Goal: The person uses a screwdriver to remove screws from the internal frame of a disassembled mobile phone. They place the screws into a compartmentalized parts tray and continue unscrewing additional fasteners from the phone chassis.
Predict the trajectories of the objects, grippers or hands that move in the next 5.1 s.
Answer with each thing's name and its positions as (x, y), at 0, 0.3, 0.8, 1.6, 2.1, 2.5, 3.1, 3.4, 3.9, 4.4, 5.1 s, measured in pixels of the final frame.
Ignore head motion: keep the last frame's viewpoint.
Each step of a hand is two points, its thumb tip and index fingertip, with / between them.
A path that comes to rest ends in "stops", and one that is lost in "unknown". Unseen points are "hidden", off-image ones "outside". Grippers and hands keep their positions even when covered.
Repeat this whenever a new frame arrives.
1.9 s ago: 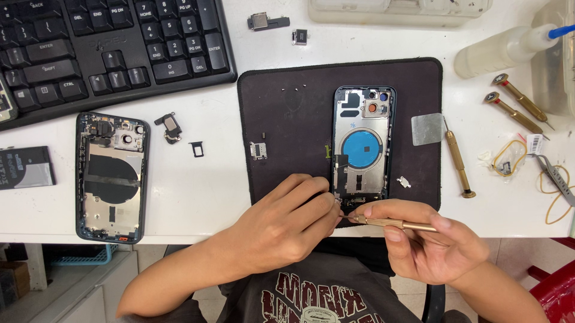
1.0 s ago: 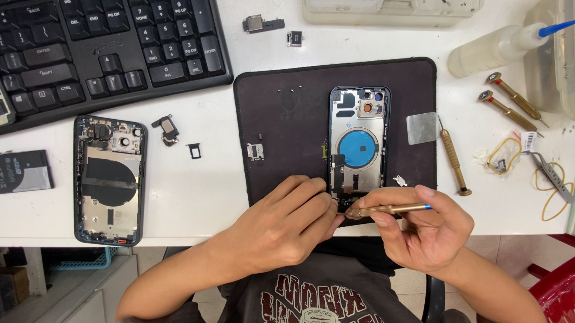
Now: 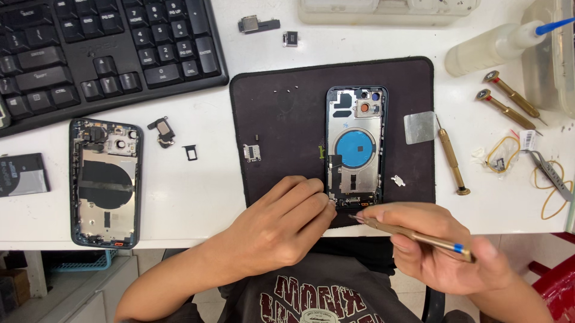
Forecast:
brass screwdriver with blue band: (413, 235) (385, 223) (375, 217) (373, 226) (361, 230) (361, 231) (358, 234) (360, 233) (354, 237) (358, 233) (358, 224)
right hand: (390, 223)/(391, 195) (371, 219)/(382, 212) (362, 218)/(392, 212) (353, 226)/(360, 225) (348, 231)/(345, 235) (350, 231)/(345, 240) (346, 235)/(342, 235) (345, 236)/(344, 235) (334, 239)/(336, 247) (341, 226)/(343, 234) (349, 224)/(348, 230)

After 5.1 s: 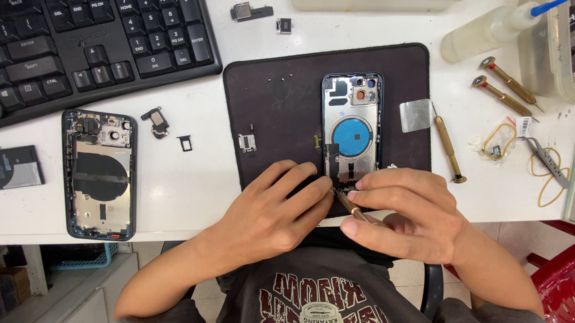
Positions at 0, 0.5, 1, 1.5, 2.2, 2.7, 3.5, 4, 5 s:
brass screwdriver with blue band: (356, 212) (359, 213) (367, 208) (381, 214) (364, 202) (367, 214) (336, 24) (310, 35) (394, 172)
tiny screw: (270, 80) (270, 80) (270, 80) (270, 80) (270, 80) (270, 80) hidden hidden (338, 200)
left hand: (317, 209)/(325, 190) (317, 210)/(326, 190) (313, 208)/(320, 193) (316, 206)/(326, 192) (334, 205)/(342, 187) (338, 201)/(338, 184) (337, 207)/(340, 191) stops
right hand: (347, 212)/(345, 217) (344, 219)/(346, 216) (351, 214)/(354, 212) (380, 209)/(380, 211) (369, 202)/(360, 185) (370, 210)/(355, 187) (322, 32)/(318, 10) (298, 54)/outside (387, 183)/(419, 126)

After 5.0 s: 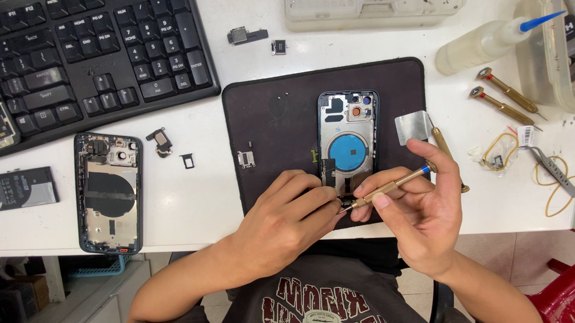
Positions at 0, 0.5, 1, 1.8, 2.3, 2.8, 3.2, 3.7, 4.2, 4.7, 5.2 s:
brass screwdriver with blue band: (390, 187) (387, 189) (408, 235) (380, 226) (359, 229) (354, 233) (350, 230) (354, 233) (356, 230) (489, 174) (332, 66)
left hand: (337, 223)/(335, 209) (339, 225)/(335, 212) (340, 225)/(335, 210) (332, 225)/(333, 208) (330, 225)/(331, 209) (327, 225)/(328, 209) (324, 223)/(328, 209) (320, 233)/(324, 213) (321, 230)/(325, 214) (326, 222)/(328, 209) (335, 226)/(328, 210)
right hand: (383, 197)/(412, 142) (378, 199)/(410, 145) (388, 230)/(402, 202) (363, 223)/(394, 219) (350, 238)/(356, 237) (342, 241)/(350, 236) (337, 245)/(344, 241) (336, 244)/(345, 243) (346, 240)/(350, 237) (480, 173)/(543, 128) (324, 75)/(339, 15)

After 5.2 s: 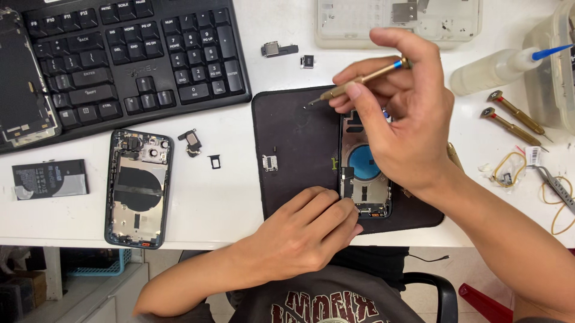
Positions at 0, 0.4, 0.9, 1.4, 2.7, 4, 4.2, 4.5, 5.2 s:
brass screwdriver with blue band: (363, 80) (357, 81) (358, 88) (389, 167) (434, 208) (404, 232) (416, 239) (396, 226) (382, 212)
tiny screw: (305, 108) (305, 108) (311, 111) (336, 189) hidden hidden hidden hidden hidden
left hand: (355, 229)/(348, 214) (346, 216)/(344, 200) (334, 197)/(335, 182) (334, 195)/(330, 185) (352, 224)/(349, 196) (357, 228)/(361, 209) (354, 227)/(361, 210) (355, 224)/(359, 214) (351, 230)/(357, 217)
right hand: (354, 87)/(374, 36) (350, 86)/(367, 40) (355, 94)/(371, 47) (389, 171)/(408, 130) (424, 208)/(476, 176) (388, 240)/(390, 243) (405, 254)/(394, 241) (404, 245)/(386, 229) (409, 234)/(379, 210)

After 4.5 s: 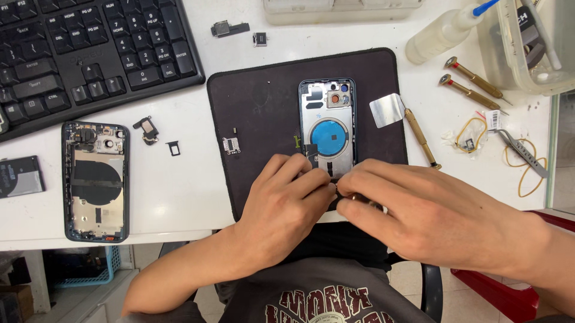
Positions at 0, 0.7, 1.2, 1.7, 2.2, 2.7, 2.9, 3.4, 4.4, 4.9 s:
brass screwdriver with blue band: (361, 198) (351, 189) (338, 154) (322, 112) (303, 63) (357, 135) (349, 137) (348, 139) (412, 164) (400, 176)
tiny screw: (269, 82) (269, 82) (269, 82) (269, 82) (269, 82) (309, 167) (303, 169) (306, 167) hidden hidden
left hand: (326, 202)/(329, 192) (323, 209)/(327, 196) (318, 212)/(324, 197) (314, 214)/(325, 193) (315, 195)/(315, 176) (306, 175)/(296, 158) (306, 173)/(300, 163) (303, 173)/(298, 166) (319, 192)/(313, 171) (339, 204)/(350, 179)
right hand: (371, 217)/(351, 201) (378, 208)/(348, 186) (376, 206)/(347, 184) (381, 210)/(356, 174) (295, 64)/(293, 25) (356, 129)/(367, 88) (349, 137)/(355, 97) (346, 141)/(352, 104) (398, 165)/(444, 124) (380, 179)/(422, 148)

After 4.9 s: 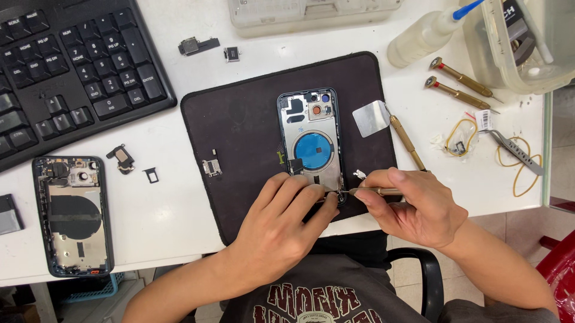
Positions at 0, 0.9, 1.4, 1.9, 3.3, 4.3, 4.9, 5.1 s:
brass screwdriver with blue band: (379, 191) (371, 203) (359, 205) (359, 223) hidden (472, 163) (390, 130) (390, 130)
left hand: (321, 222)/(329, 195) (316, 221)/(331, 192) (317, 220)/(330, 194) (315, 224)/(327, 198) (314, 221)/(325, 201) (306, 232)/(308, 204) (282, 230)/(288, 211) (282, 229)/(287, 213)
right hand: (361, 192)/(397, 165) (356, 206)/(356, 201) (358, 218)/(348, 214) (350, 236)/(334, 222) (379, 215)/(340, 189) (466, 166)/(463, 156) (363, 182)/(368, 166) (364, 180)/(367, 167)

